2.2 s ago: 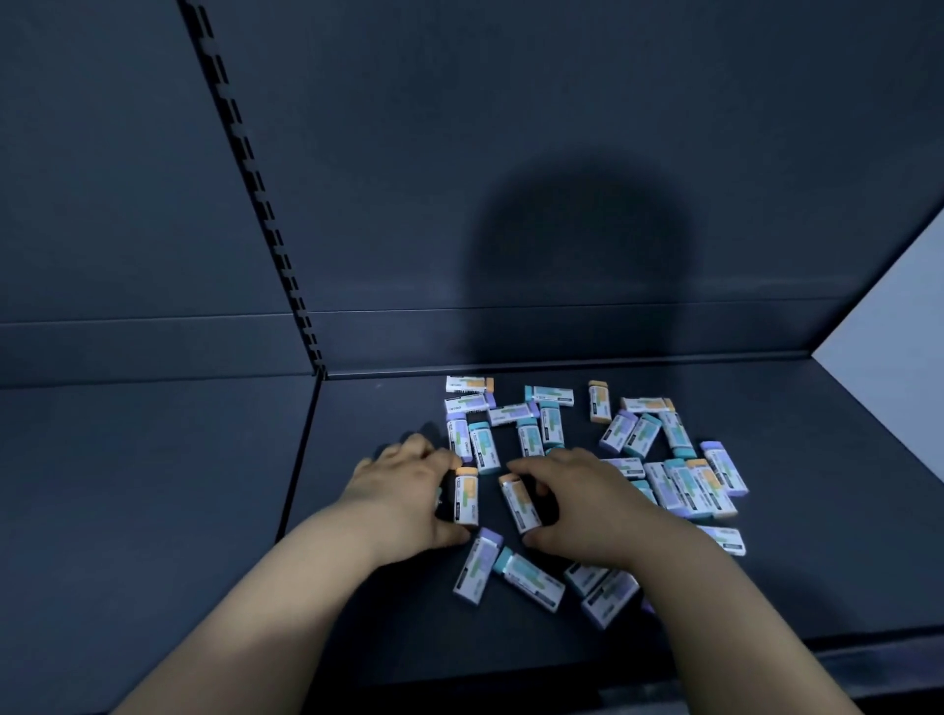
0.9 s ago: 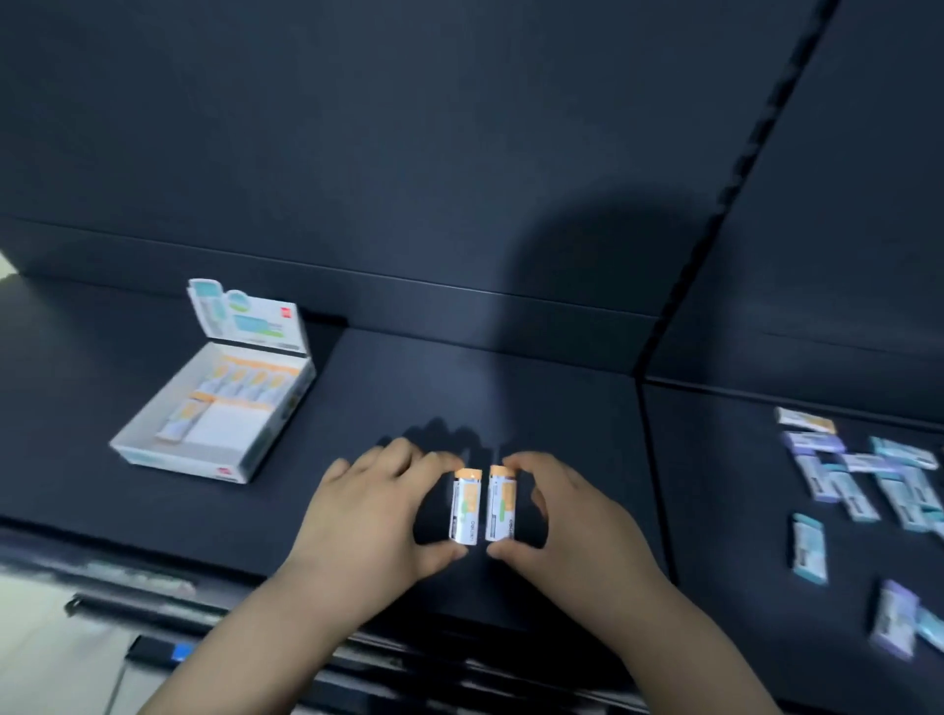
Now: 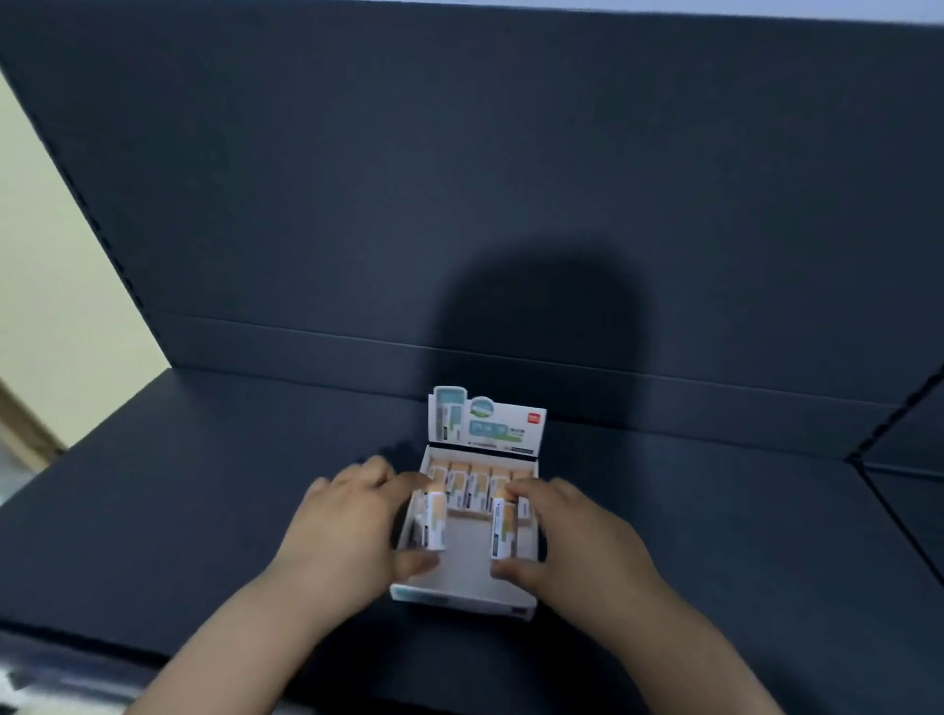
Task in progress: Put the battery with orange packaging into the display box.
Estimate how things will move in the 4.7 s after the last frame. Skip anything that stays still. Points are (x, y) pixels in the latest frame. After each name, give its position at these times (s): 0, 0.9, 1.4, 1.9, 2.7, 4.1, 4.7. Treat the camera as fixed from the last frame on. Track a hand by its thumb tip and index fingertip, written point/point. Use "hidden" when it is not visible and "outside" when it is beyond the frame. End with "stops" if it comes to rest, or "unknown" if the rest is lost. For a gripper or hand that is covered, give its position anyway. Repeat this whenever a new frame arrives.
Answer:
orange-and-white battery pack: (434, 519) (446, 547) (443, 537) (442, 539) (442, 539) hidden hidden
orange-and-white battery pack: (504, 528) (468, 551) (466, 540) (467, 543) (467, 543) hidden hidden
left hand: (447, 552)/(443, 462) (459, 570)/(458, 499) (456, 555)/(451, 488) (405, 447)/(410, 425) (850, 634)/(805, 547) outside outside
right hand: (482, 557)/(492, 466) (460, 555)/(465, 502) (459, 550)/(464, 512) (539, 485)/(546, 443) (867, 644)/(843, 552) outside outside

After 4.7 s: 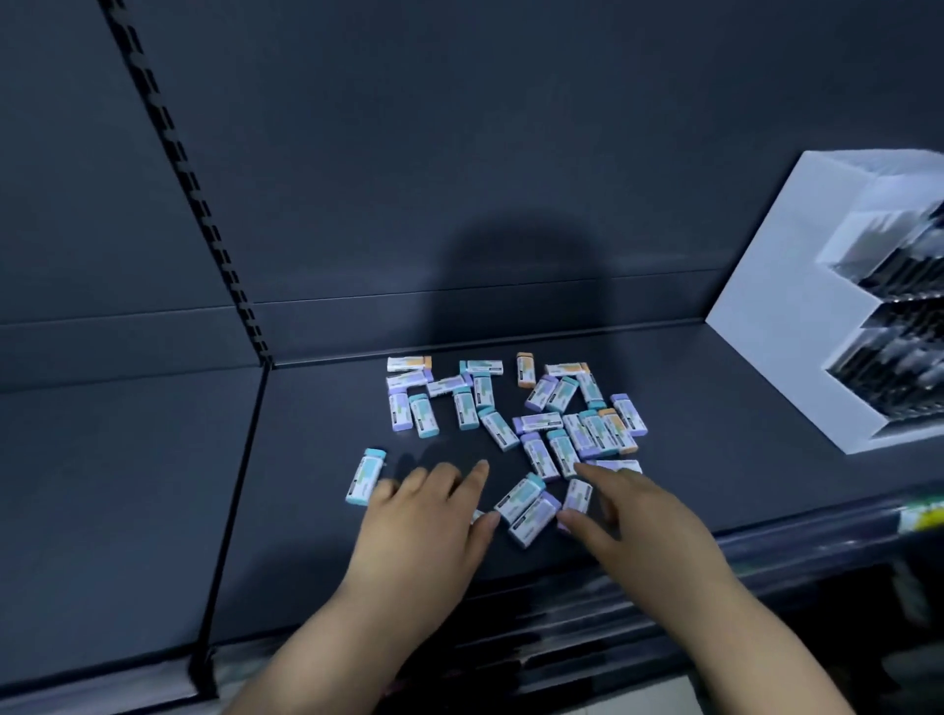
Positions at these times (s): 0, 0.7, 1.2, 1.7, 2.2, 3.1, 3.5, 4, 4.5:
orange-and-white battery pack: (618, 431) (618, 431) (618, 431) (618, 431) (620, 429) (624, 408) (560, 413) (374, 475) (309, 507)
orange-and-white battery pack: (566, 369) (566, 369) (566, 369) (557, 369) (634, 390) (643, 400) (578, 416) (410, 463) (358, 496)
left hand: (489, 510)/(472, 475) (646, 445)/(628, 410) (633, 443)/(596, 383) (634, 445)/(596, 388) (639, 441)/(603, 385) (642, 425)/(615, 363) (586, 446)/(548, 387) (384, 517)/(375, 443) (323, 558)/(306, 469)
right hand: (555, 497)/(566, 439) (647, 428)/(630, 390) (630, 378)/(611, 351) (563, 364)/(552, 356) (637, 398)/(619, 385) (648, 426)/(621, 372) (579, 448)/(557, 382) (402, 500)/(395, 414) (354, 539)/(340, 446)

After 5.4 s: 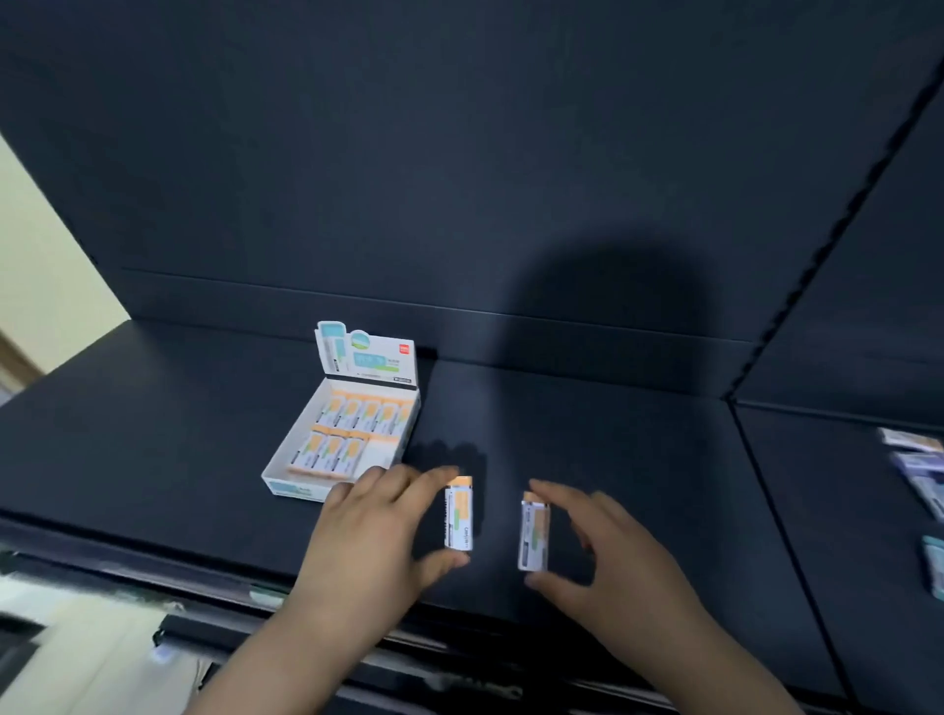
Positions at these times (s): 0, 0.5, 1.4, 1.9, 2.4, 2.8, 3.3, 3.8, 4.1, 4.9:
orange-and-white battery pack: (459, 513) (402, 460) (367, 455) (367, 461) (365, 460) (361, 458) (364, 459) (365, 457) stops
orange-and-white battery pack: (534, 532) (461, 462) (373, 451) (380, 461) (380, 460) (379, 459) (380, 461) (377, 455) (390, 450) (391, 445)
white cardboard display box: (345, 436) (345, 436) (345, 436) (345, 436) (345, 436) (345, 436) (345, 436) (345, 436) (361, 444) (362, 446)
left hand: (459, 579)/(448, 477) (401, 515)/(389, 433) (352, 492)/(365, 447) (360, 485)/(376, 436) (353, 455)/(368, 416) (355, 460)/(380, 455) (329, 441)/(367, 423) (343, 448)/(390, 428) (348, 452)/(392, 434) (347, 454)/(383, 451)
right hand: (521, 577)/(520, 483) (452, 505)/(449, 428) (365, 458)/(377, 407) (372, 469)/(387, 438) (379, 468)/(386, 439) (368, 467)/(383, 434) (371, 470)/(385, 448) (369, 454)/(381, 429) (394, 452)/(399, 441) (403, 442)/(410, 434)

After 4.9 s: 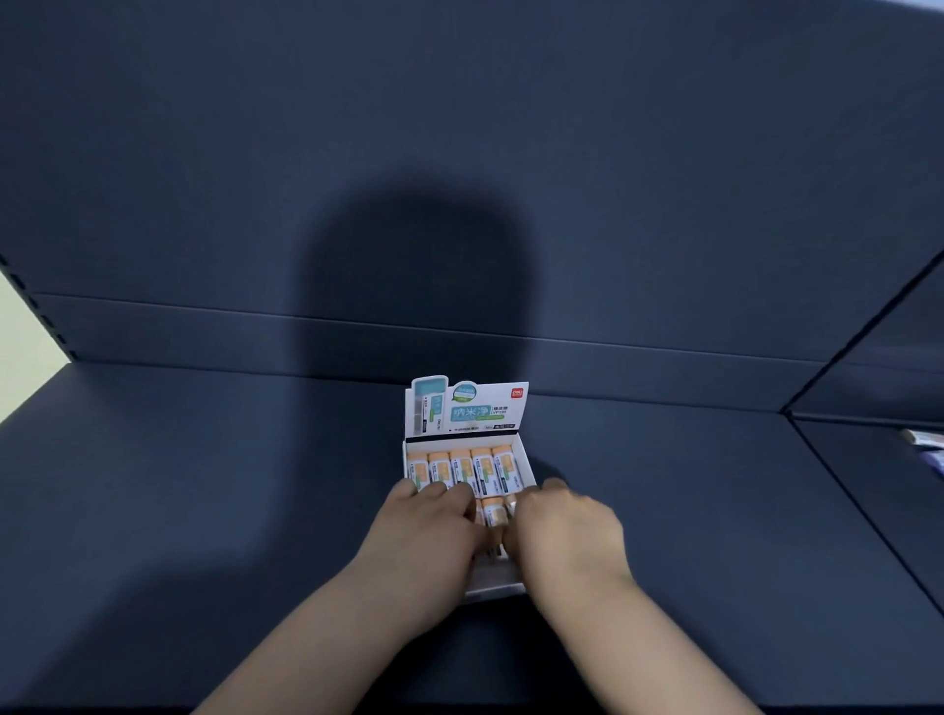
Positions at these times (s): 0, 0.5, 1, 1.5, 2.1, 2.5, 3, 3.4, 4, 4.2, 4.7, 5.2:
orange-and-white battery pack: (496, 523) (497, 527) (501, 528) (503, 529) (496, 544) stops
orange-and-white battery pack: (512, 509) (514, 515) (527, 528) (525, 525) (521, 542) stops
left hand: (482, 533)/(513, 520) (477, 523)/(515, 500) (490, 517)/(522, 489) (494, 521)/(529, 488) (418, 517)/(440, 458) (414, 475)/(417, 485) (455, 485)/(450, 463) (665, 519)/(641, 485) (886, 568)/(856, 523) (919, 601)/(896, 566) outside outside
right hand: (533, 505)/(526, 491) (540, 508)/(530, 503) (533, 527)/(546, 514) (531, 536)/(537, 493) (517, 550)/(525, 510) (537, 505)/(534, 488) (534, 485)/(551, 486) (689, 508)/(686, 478) outside/(928, 542) outside outside outside

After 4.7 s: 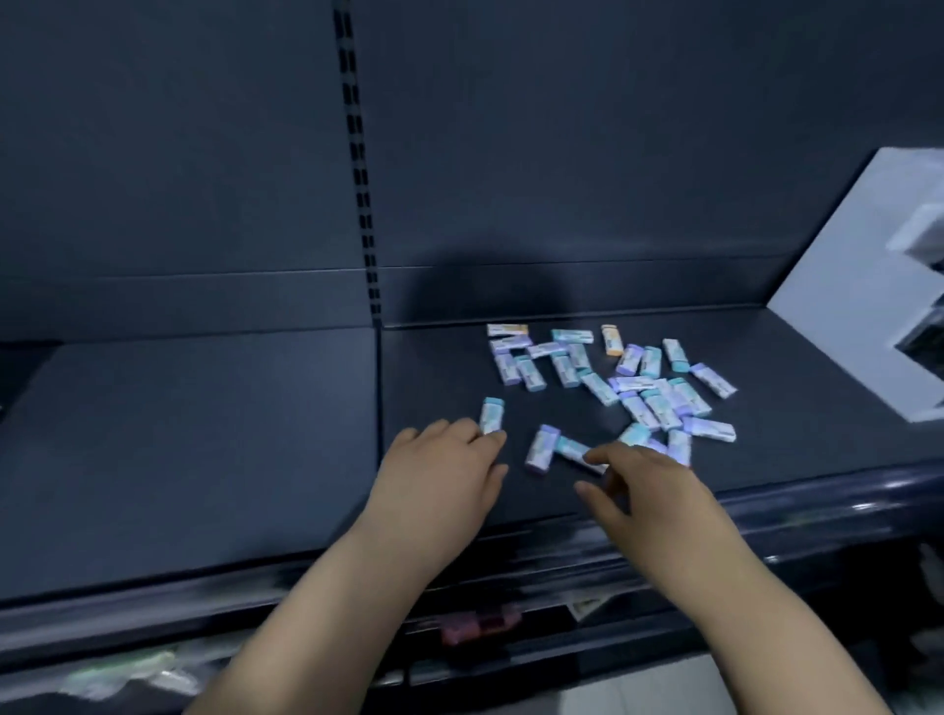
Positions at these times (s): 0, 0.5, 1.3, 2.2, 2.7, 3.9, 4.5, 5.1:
orange-and-white battery pack: (507, 329) (507, 329) (514, 331) (539, 329) (538, 426) (392, 439) (218, 488) outside
orange-and-white battery pack: (612, 339) (612, 339) (612, 339) (593, 348) (585, 413) (463, 422) (284, 469) outside
left hand: (497, 473)/(497, 440) (564, 448)/(554, 430) (520, 324)/(529, 312) (564, 325)/(558, 291) (558, 391)/(509, 384) (386, 454)/(385, 435) (185, 514)/(196, 482) outside
right hand: (575, 474)/(578, 442) (654, 418)/(646, 394) (628, 339)/(620, 335) (600, 351)/(581, 340) (588, 402)/(564, 388) (464, 456)/(462, 421) (282, 504)/(273, 465) outside

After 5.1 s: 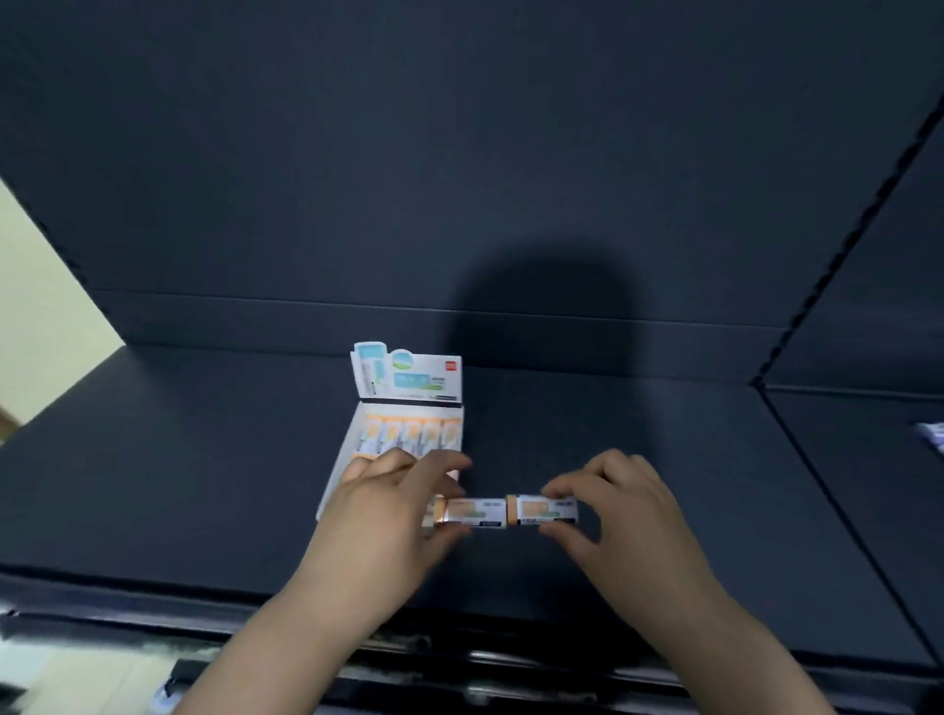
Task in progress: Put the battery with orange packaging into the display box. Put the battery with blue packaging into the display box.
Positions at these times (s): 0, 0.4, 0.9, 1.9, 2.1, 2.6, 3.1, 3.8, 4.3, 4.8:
orange-and-white battery pack: (472, 512) (352, 488) (366, 497) (376, 519) (376, 521) (363, 514) (357, 520) (357, 520) (357, 520) hidden
orange-and-white battery pack: (541, 510) (400, 490) (420, 503) (412, 518) (410, 521) (406, 517) (415, 526) (415, 526) (415, 526) hidden
white cardboard display box: (401, 457) (401, 457) (401, 457) (401, 457) (401, 457) (401, 457) (410, 474) (387, 459) stops
left hand: (469, 545)/(471, 469) (334, 520)/(343, 487) (372, 485)/(387, 471) (379, 497)/(377, 494) (373, 498)/(380, 488) (372, 478)/(379, 455) (341, 458)/(355, 460) (593, 554)/(575, 546) (826, 624)/(815, 577) (895, 602)/(888, 555)
right hand: (536, 532)/(535, 496) (390, 491)/(396, 457) (405, 500)/(412, 472) (418, 500)/(429, 492) (444, 491)/(432, 490) (412, 502)/(421, 486) (445, 476)/(448, 455) (636, 520)/(651, 467) (902, 597)/(879, 534) outside

